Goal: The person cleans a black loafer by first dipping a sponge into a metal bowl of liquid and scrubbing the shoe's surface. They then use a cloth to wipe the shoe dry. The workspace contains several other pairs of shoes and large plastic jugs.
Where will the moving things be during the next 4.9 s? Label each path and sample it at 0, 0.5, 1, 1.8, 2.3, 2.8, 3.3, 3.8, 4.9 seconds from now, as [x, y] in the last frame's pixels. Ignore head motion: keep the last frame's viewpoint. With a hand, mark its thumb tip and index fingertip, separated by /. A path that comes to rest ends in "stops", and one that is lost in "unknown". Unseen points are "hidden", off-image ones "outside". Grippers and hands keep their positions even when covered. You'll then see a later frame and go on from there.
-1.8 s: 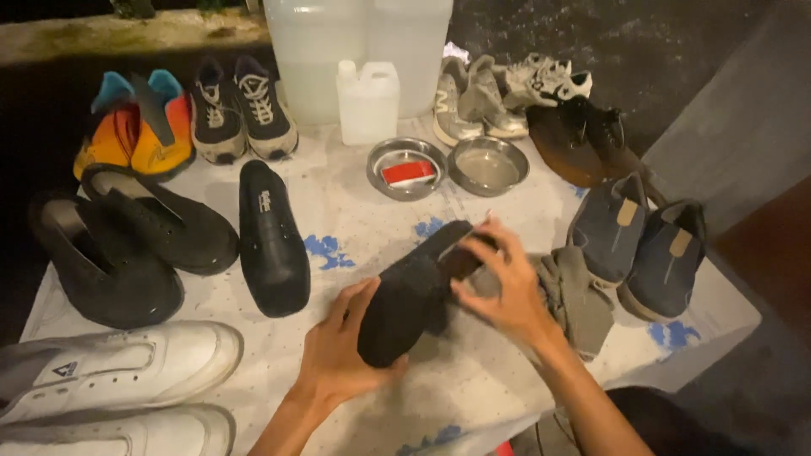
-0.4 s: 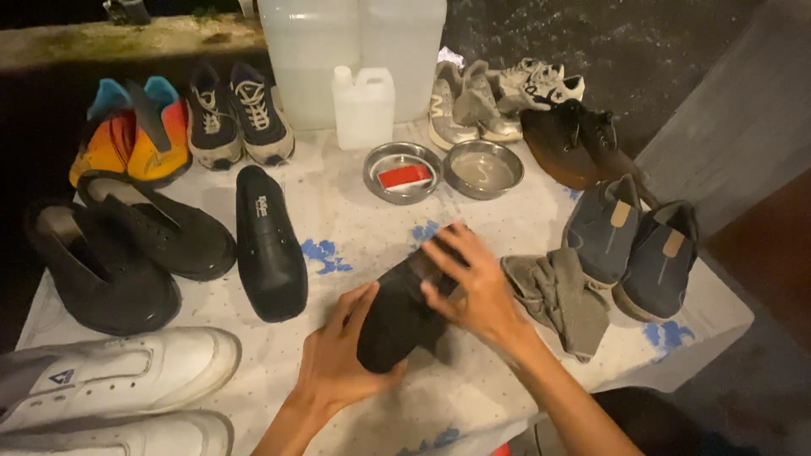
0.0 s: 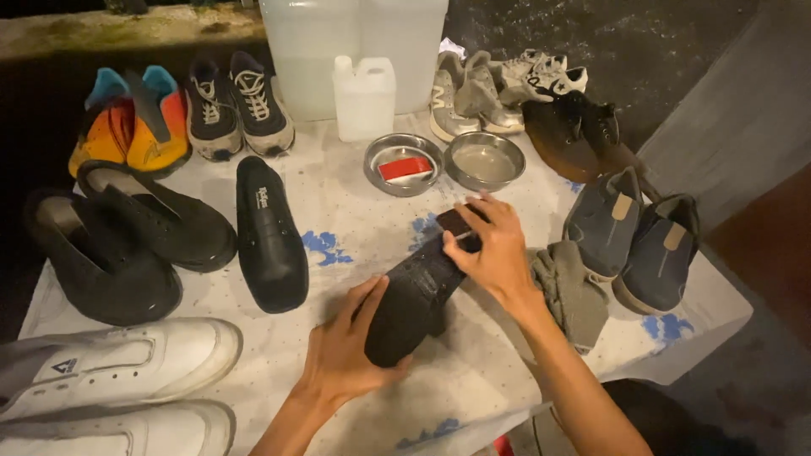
dark scrubbing brush: [460, 225] [455, 239] [417, 271] [428, 274] [451, 259] [475, 253] [474, 218] [482, 217] [474, 265]
right hand: [447, 233]/[457, 206] [440, 250]/[447, 216] [402, 285]/[403, 248] [414, 297]/[415, 258] [432, 284]/[436, 248] [458, 258]/[468, 223] [460, 228]/[473, 199] [470, 237]/[476, 202] [451, 285]/[453, 243]

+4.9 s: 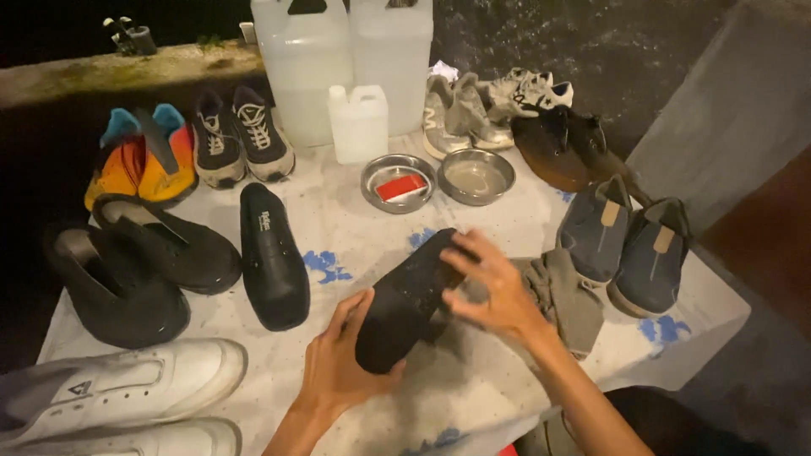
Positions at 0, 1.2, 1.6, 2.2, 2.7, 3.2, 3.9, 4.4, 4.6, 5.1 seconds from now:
dark scrubbing brush: [465, 274] [466, 261] [474, 244] [448, 256] [449, 240] [460, 234] [481, 248] [484, 255] [469, 238] [493, 259]
right hand: [445, 294]/[444, 254] [444, 282]/[447, 241] [460, 258]/[465, 218] [431, 279]/[430, 241] [439, 260]/[439, 224] [450, 260]/[443, 224] [470, 270]/[464, 235] [473, 278]/[466, 244] [457, 263]/[452, 229] [478, 279]/[477, 245]

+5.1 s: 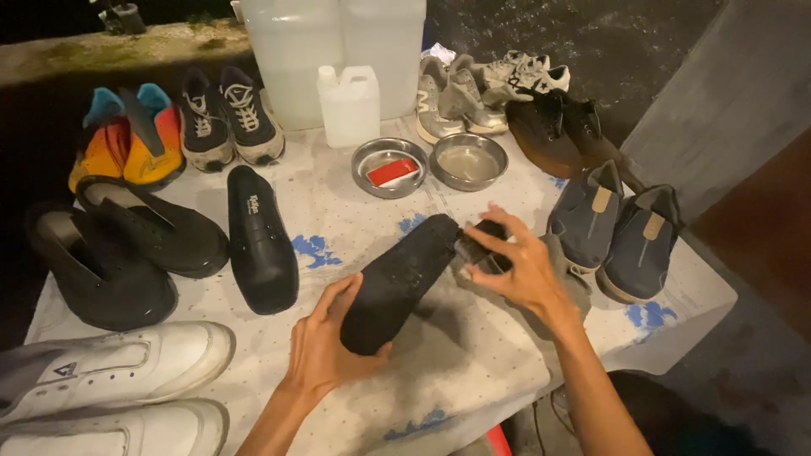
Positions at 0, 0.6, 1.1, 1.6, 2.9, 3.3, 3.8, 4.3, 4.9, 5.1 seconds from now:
black loafer: [397, 284] [395, 286] [393, 282] [393, 284] [399, 290] [400, 291] [398, 292] [393, 288] [379, 274] [381, 273]
dark scrubbing brush: [483, 246] [458, 233] [444, 258] [434, 267] [410, 248] [404, 268] [417, 247] [429, 246] [407, 236] [425, 210]
left hand: [387, 346]/[362, 274] [388, 346]/[362, 274] [385, 342]/[358, 271] [388, 342]/[356, 274] [394, 348]/[363, 275] [392, 349]/[364, 278] [395, 347]/[362, 275] [388, 341]/[358, 275] [382, 330]/[343, 271] [384, 330]/[344, 272]
right hand: [467, 266]/[466, 231] [439, 252]/[447, 216] [431, 277]/[431, 241] [423, 287]/[419, 254] [394, 260]/[397, 228] [389, 282]/[391, 247] [403, 259]/[410, 219] [414, 263]/[408, 220] [391, 256]/[387, 222] [415, 227]/[415, 193]

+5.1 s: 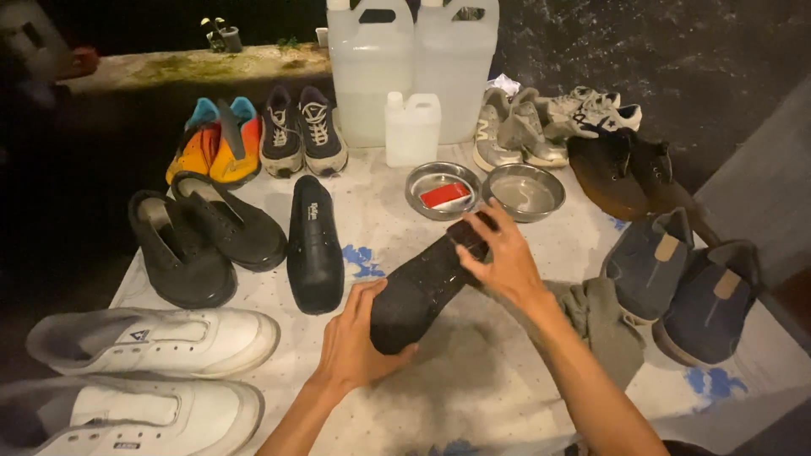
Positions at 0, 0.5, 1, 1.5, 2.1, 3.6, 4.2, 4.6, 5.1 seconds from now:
black loafer: [421, 289] [414, 296] [409, 297] [418, 296] [422, 294] [421, 298] [423, 297] [422, 301] [428, 304]
dark scrubbing brush: [471, 233] [455, 264] [467, 263] [474, 272] [482, 241] [465, 275] [484, 244] [458, 270] [474, 234]
left hand: [417, 346]/[386, 283] [426, 319]/[388, 283] [424, 312]/[390, 264] [435, 312]/[405, 258] [436, 310]/[418, 266] [442, 311]/[417, 263] [439, 312]/[417, 261] [450, 320]/[423, 261] [450, 322]/[428, 256]
right hand: [460, 248]/[464, 215] [438, 288]/[434, 249] [453, 279]/[445, 243] [458, 277]/[455, 244] [465, 258]/[464, 225] [449, 300]/[442, 265] [470, 250]/[472, 220] [444, 286]/[437, 249] [461, 243]/[466, 213]

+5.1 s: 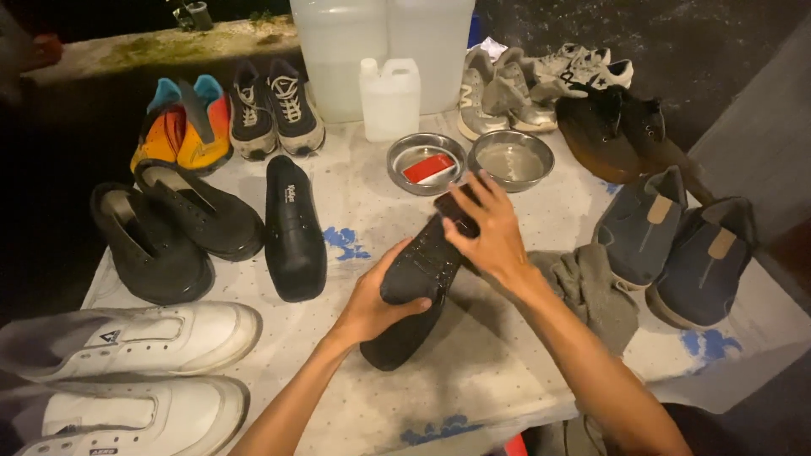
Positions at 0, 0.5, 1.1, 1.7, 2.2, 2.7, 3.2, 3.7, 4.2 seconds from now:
dark scrubbing brush: [459, 210] [444, 228] [441, 240] [445, 233] [457, 226] [443, 243] [466, 214] [458, 228] [479, 206]
left hand: [437, 304]/[412, 237] [436, 311]/[411, 245] [440, 309]/[414, 263] stops
right hand: [446, 221]/[449, 189] [429, 250]/[425, 215] [424, 255]/[422, 230] [431, 244]/[429, 217] [446, 237]/[448, 203] [426, 268]/[420, 232] [453, 225]/[456, 195] [443, 246]/[440, 213] [466, 217]/[468, 188]

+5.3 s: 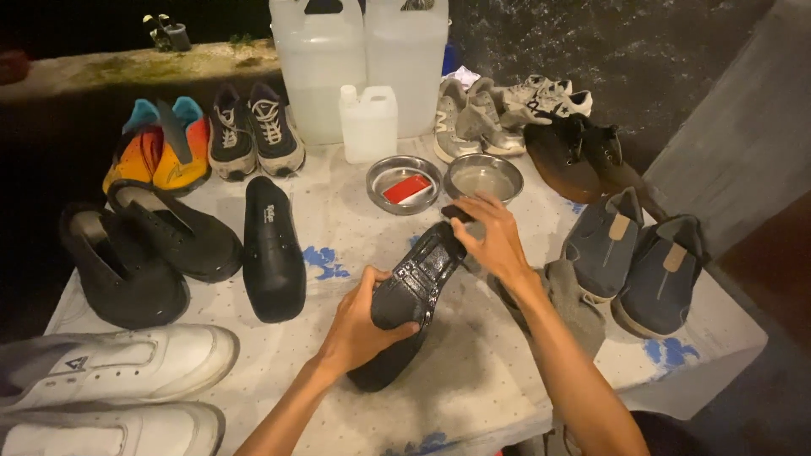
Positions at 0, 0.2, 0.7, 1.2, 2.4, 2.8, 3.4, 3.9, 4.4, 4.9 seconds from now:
dark scrubbing brush: [461, 217] [457, 222] [451, 241] [459, 239] [465, 236] [466, 237] [461, 231] [454, 228] [456, 218] [440, 237]
left hand: [418, 325]/[391, 285] [417, 326]/[392, 286] [411, 322]/[381, 284] stops
right hand: [452, 222]/[454, 202] [447, 227]/[447, 210] [437, 257]/[434, 224] [441, 245]/[441, 216] [454, 255]/[444, 228] [456, 257]/[443, 234] [452, 253]/[439, 226] [443, 251]/[433, 225] [445, 233]/[446, 202] [425, 250]/[421, 219]

